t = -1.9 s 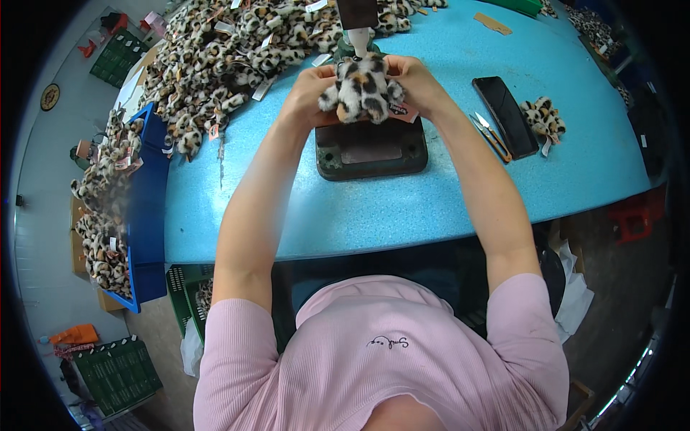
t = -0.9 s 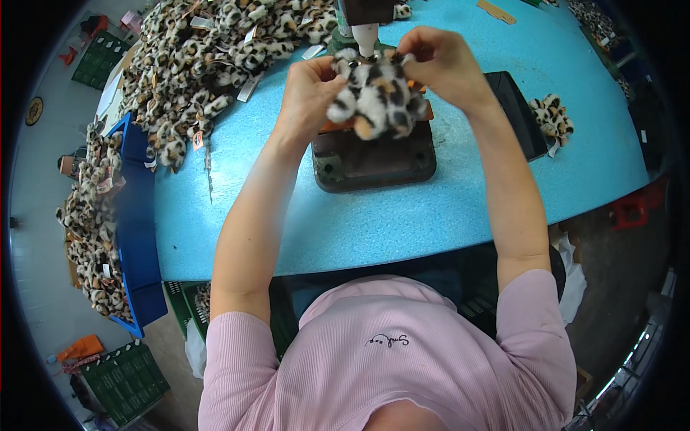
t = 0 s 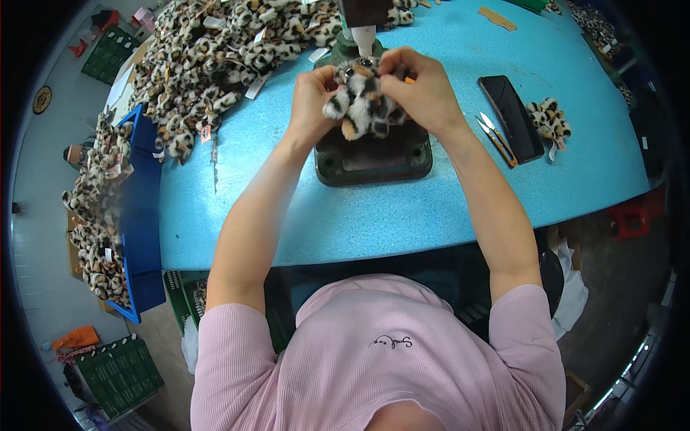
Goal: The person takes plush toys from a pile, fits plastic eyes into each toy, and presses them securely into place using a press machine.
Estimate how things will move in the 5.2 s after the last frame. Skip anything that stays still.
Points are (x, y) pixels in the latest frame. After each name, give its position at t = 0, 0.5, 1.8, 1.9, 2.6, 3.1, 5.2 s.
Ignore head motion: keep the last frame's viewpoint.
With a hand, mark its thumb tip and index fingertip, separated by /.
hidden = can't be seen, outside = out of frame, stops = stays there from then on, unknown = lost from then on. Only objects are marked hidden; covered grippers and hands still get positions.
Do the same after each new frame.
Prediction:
leopard-print plush toy: (364, 99) (375, 100) (378, 84) (376, 82) (382, 88) (384, 84) (363, 95)
left hand: (357, 87)/(358, 84) (360, 95)/(355, 85) (350, 69)/(355, 70) (347, 68)/(352, 69) (354, 71)/(352, 67) (357, 79)/(351, 73) (338, 73)/(340, 61)
right hand: (385, 83)/(386, 76) (372, 52)/(374, 60) (484, 33)/(465, 21) (455, 34)/(441, 29) (396, 57)/(401, 59) (392, 57)/(402, 68) (358, 100)/(370, 53)

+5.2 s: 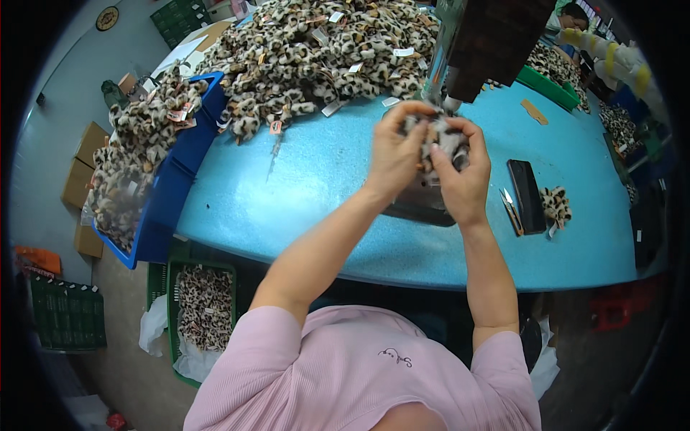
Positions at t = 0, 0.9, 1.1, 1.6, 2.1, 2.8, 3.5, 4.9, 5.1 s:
leopard-print plush toy: hidden hidden hidden hidden (356, 108) (414, 209) (434, 151) (426, 152) (437, 152)
leopard-print plush toy: hidden hidden hidden hidden (366, 63) (391, 129) stops
press lever wrapped in white cloth and yellow tape: (617, 62) (617, 62) (617, 62) (617, 62) (617, 62) hidden hidden hidden (608, 148)
left hand: (425, 123)/(430, 115) (154, 63)/outside unknown
right hand: (433, 147)/(451, 118) (619, 278)/(639, 247) (634, 315)/(658, 281) (649, 254)/(639, 259) (434, 164)/(430, 156) (435, 192)/(422, 185) (447, 130)/(444, 126) (631, 108)/(621, 84) (653, 236)/(644, 204)

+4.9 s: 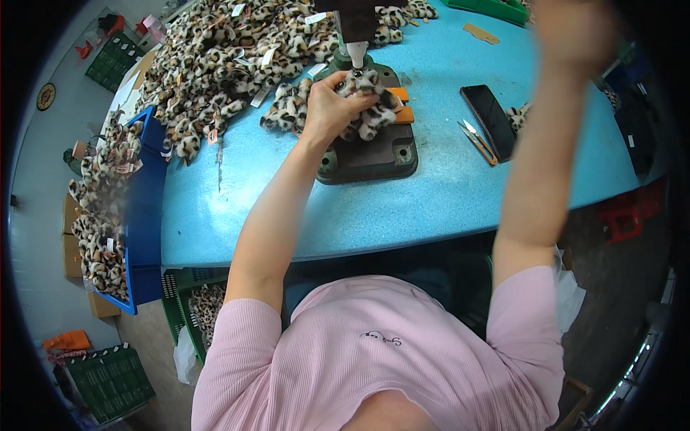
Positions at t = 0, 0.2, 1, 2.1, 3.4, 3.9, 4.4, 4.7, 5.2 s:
leopard-print plush toy: (369, 106) (381, 102) (369, 149) (371, 102) (375, 103) (372, 103) (385, 88) (387, 122) (382, 98)
left hand: (384, 99)/(372, 82) (385, 99)/(372, 79) (357, 119)/(353, 114) (360, 81)/(358, 80) (358, 91)/(362, 91) (355, 93)/(359, 93) (356, 80)/(355, 82) (363, 101)/(360, 94) (357, 87)/(354, 82)

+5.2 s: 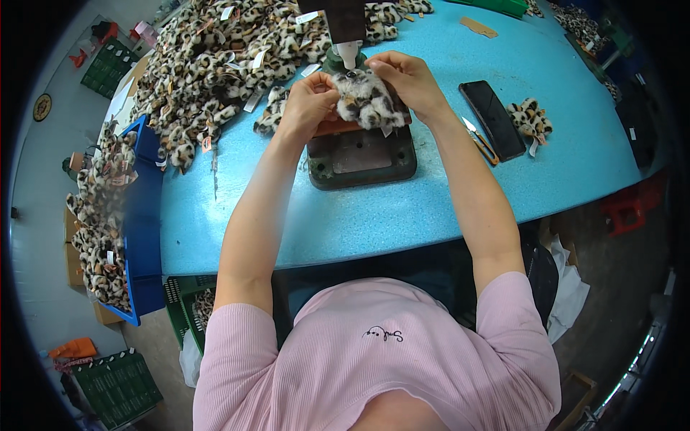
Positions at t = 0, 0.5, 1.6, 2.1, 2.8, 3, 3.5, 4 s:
leopard-print plush toy: (367, 101) (367, 101) (373, 99) (336, 93) hidden hidden hidden hidden
leopard-print plush toy: (272, 111) (272, 111) (272, 111) (272, 111) (264, 136) (317, 153) (363, 146) (358, 111)
left hand: (341, 92)/(337, 87) (340, 94)/(336, 88) (341, 96)/(337, 90) (315, 85)/(317, 78) (210, 133)/(214, 133) (299, 133)/(311, 129) (346, 130)/(333, 118) (332, 86)/(336, 83)
right hand: (373, 60)/(366, 65) (351, 68)/(357, 77) (645, 239)/(621, 193) (335, 117)/(337, 95) (279, 136)/(278, 134) (353, 104)/(353, 105) (372, 116)/(374, 115) (364, 87)/(362, 87)

